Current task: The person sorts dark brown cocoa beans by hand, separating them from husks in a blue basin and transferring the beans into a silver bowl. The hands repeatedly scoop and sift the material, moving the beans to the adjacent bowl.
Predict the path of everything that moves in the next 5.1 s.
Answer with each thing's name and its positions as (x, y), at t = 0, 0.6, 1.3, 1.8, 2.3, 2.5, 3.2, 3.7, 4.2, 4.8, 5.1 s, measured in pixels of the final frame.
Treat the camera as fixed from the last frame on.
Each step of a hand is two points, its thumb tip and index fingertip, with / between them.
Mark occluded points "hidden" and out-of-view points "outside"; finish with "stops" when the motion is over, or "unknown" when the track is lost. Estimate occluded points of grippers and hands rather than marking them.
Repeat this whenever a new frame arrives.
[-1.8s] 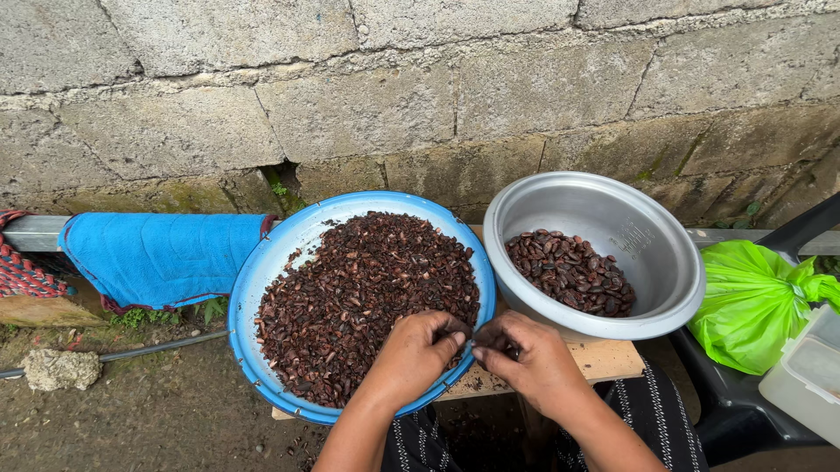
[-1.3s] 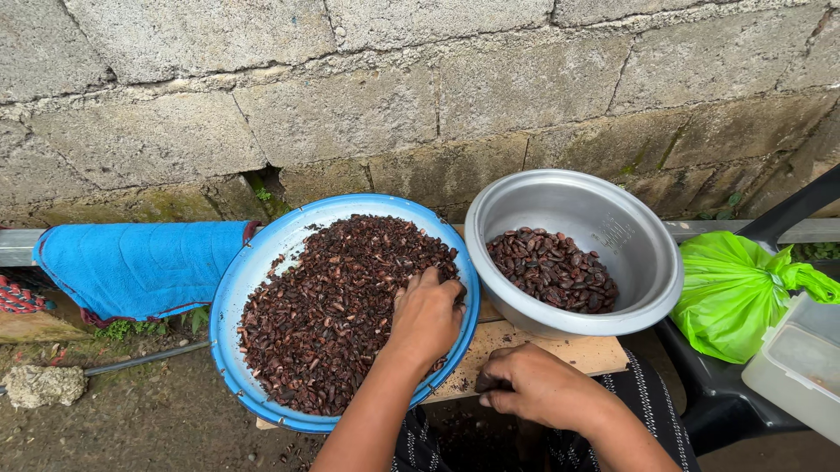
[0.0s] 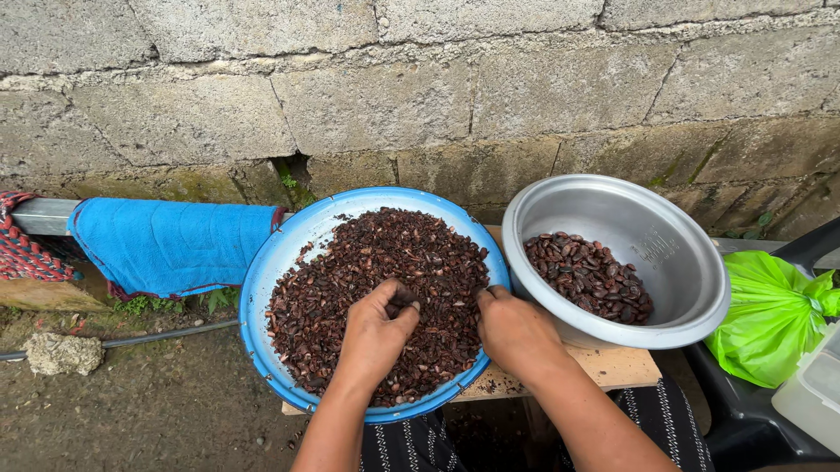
dark brown cocoa bean: hidden hidden (465, 322) (556, 279) hidden hidden hidden hidden hidden hidden hidden
left hand: (418, 308)/(413, 312) (426, 338)/(428, 321) (435, 344)/(433, 334) (444, 334)/(437, 329) (433, 324)/(426, 320) (433, 322)/(426, 319) (435, 322)/(429, 319) (437, 323)/(430, 322) (436, 324)/(430, 321) (468, 388)/(462, 382) (463, 403)/(468, 395)
right hand: (492, 318)/(485, 296) (483, 334)/(475, 314) (472, 327)/(462, 315) (556, 285)/(555, 267) (485, 331)/(471, 318) (465, 346)/(463, 326) (466, 346)/(463, 326) (462, 323)/(457, 310) (456, 335)/(454, 319) (494, 392)/(498, 378) (473, 355)/(475, 337)

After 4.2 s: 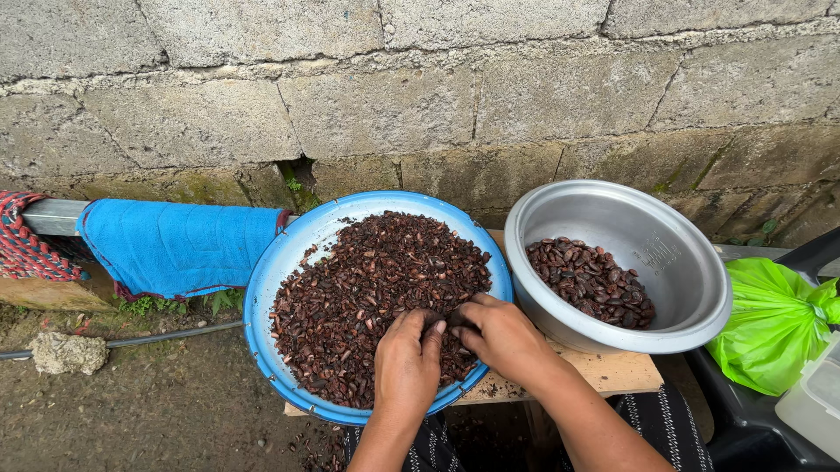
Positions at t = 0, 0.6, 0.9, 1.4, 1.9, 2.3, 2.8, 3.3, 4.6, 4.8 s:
left hand: (440, 325)/(434, 322) (472, 390)/(466, 384) (467, 405)/(471, 397) (457, 372)/(456, 351) (439, 364)/(442, 330) (448, 374)/(452, 365) (449, 377)/(454, 368) (468, 387)/(458, 366) (454, 364)/(446, 360) (486, 404)/(477, 397)
right hand: (459, 337)/(458, 321) (498, 394)/(502, 380) (477, 357)/(478, 339) (475, 350)/(477, 335) (498, 376)/(497, 364) (494, 381)/(479, 356) (487, 376)/(478, 349) (488, 372)/(478, 353) (488, 383)/(489, 362) (516, 396)/(516, 374)

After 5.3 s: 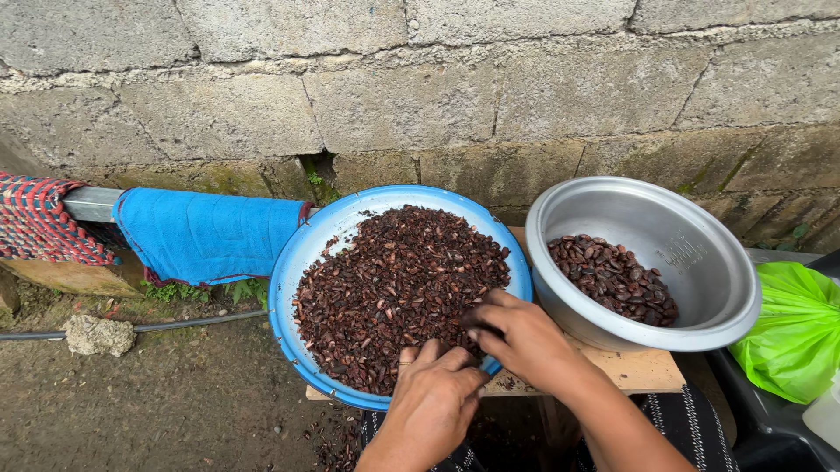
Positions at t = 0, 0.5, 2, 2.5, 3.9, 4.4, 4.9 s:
small bunch of dark cocoa husks: hidden hidden (455, 331) (470, 346) hidden (408, 270) (433, 297)
left hand: (471, 399)/(483, 384) (386, 323)/(384, 304) (438, 315)/(433, 308) (456, 329)/(449, 325) (372, 321)/(362, 298) stops
right hand: (475, 339)/(471, 321) (427, 319)/(429, 290) (459, 312)/(451, 316) (470, 312)/(461, 311) (410, 279)/(397, 251) (407, 281)/(405, 271) (443, 262)/(419, 268)

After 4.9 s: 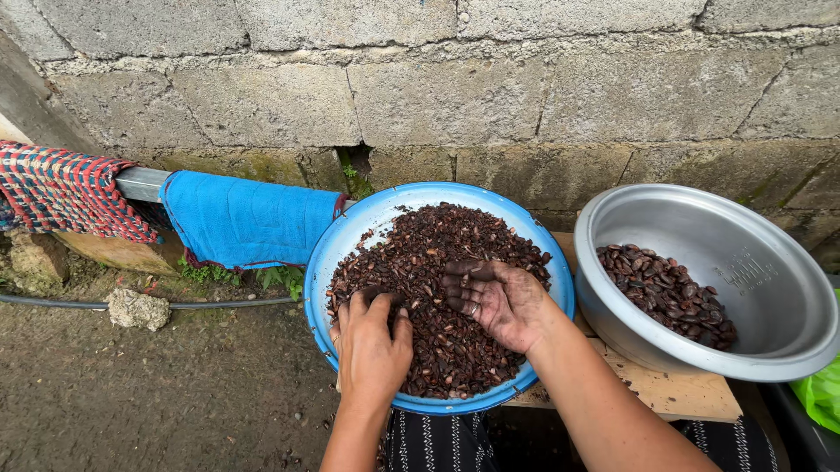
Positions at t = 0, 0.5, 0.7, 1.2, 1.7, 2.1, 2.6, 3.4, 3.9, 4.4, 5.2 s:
small bunch of dark cocoa husks: (467, 299) (493, 328) (518, 370) hidden hidden hidden hidden hidden hidden hidden hidden
small bunch of dark cocoa husks: hidden hidden hidden hidden hidden (459, 269) (441, 251) (457, 258) (433, 252) (426, 257) (426, 307)
right hand: (480, 264)/(455, 268) (494, 292)/(475, 306) (515, 359)/(508, 374) (517, 389)/(514, 388) (434, 299)/(434, 279) (459, 270)/(452, 262) (439, 259)/(440, 252) (454, 236)/(451, 231) (427, 250)/(417, 252) (424, 263)/(427, 256) (430, 266)/(411, 282)

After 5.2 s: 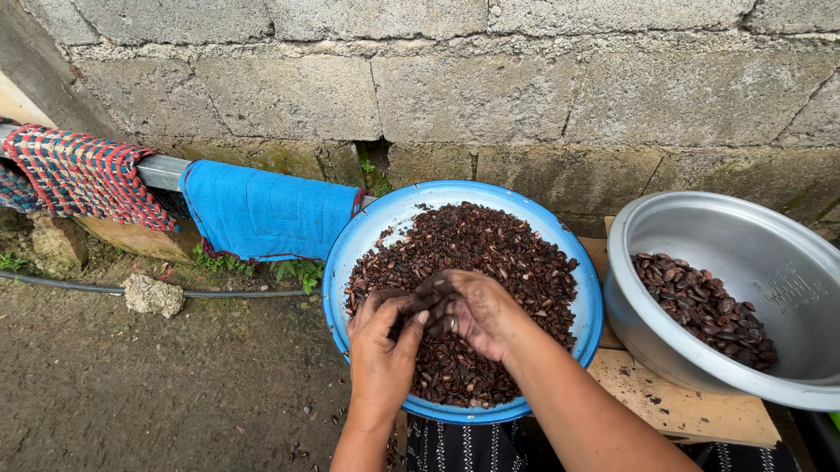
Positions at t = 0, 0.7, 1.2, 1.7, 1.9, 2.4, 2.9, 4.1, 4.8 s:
small bunch of dark cocoa husks: (444, 312) (528, 364) hidden hidden hidden hidden hidden hidden hidden
small bunch of dark cocoa husks: hidden hidden hidden hidden (502, 267) (506, 262) (504, 254) (507, 275) (535, 266)
right hand: (449, 270)/(429, 285) (529, 352)/(519, 364) (548, 396)/(546, 391) (495, 275)/(507, 261) (502, 275)/(508, 275) (503, 261)/(495, 254) (500, 257)/(503, 257) (502, 264)/(497, 264) (537, 233)/(535, 234)

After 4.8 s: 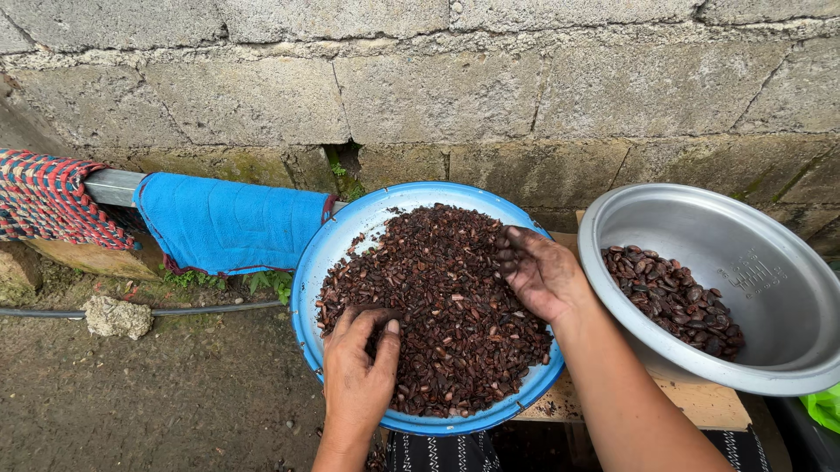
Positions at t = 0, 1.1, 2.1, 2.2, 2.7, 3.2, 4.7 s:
small bunch of dark cocoa husks: (514, 265) (469, 247) (475, 250) (488, 264) (477, 291) (475, 300) (538, 391)
left hand: (394, 325)/(390, 317) (395, 324)/(391, 316) (392, 324)/(390, 317) (392, 323)/(390, 316) (392, 323)/(388, 316) (390, 324)/(387, 316) (440, 351)/(435, 319)
right hand: (515, 233)/(513, 233) (467, 256)/(469, 248) (469, 251)/(477, 247) (473, 249)/(472, 251) (465, 280)/(469, 275) (469, 288)/(461, 282) (538, 394)/(519, 390)

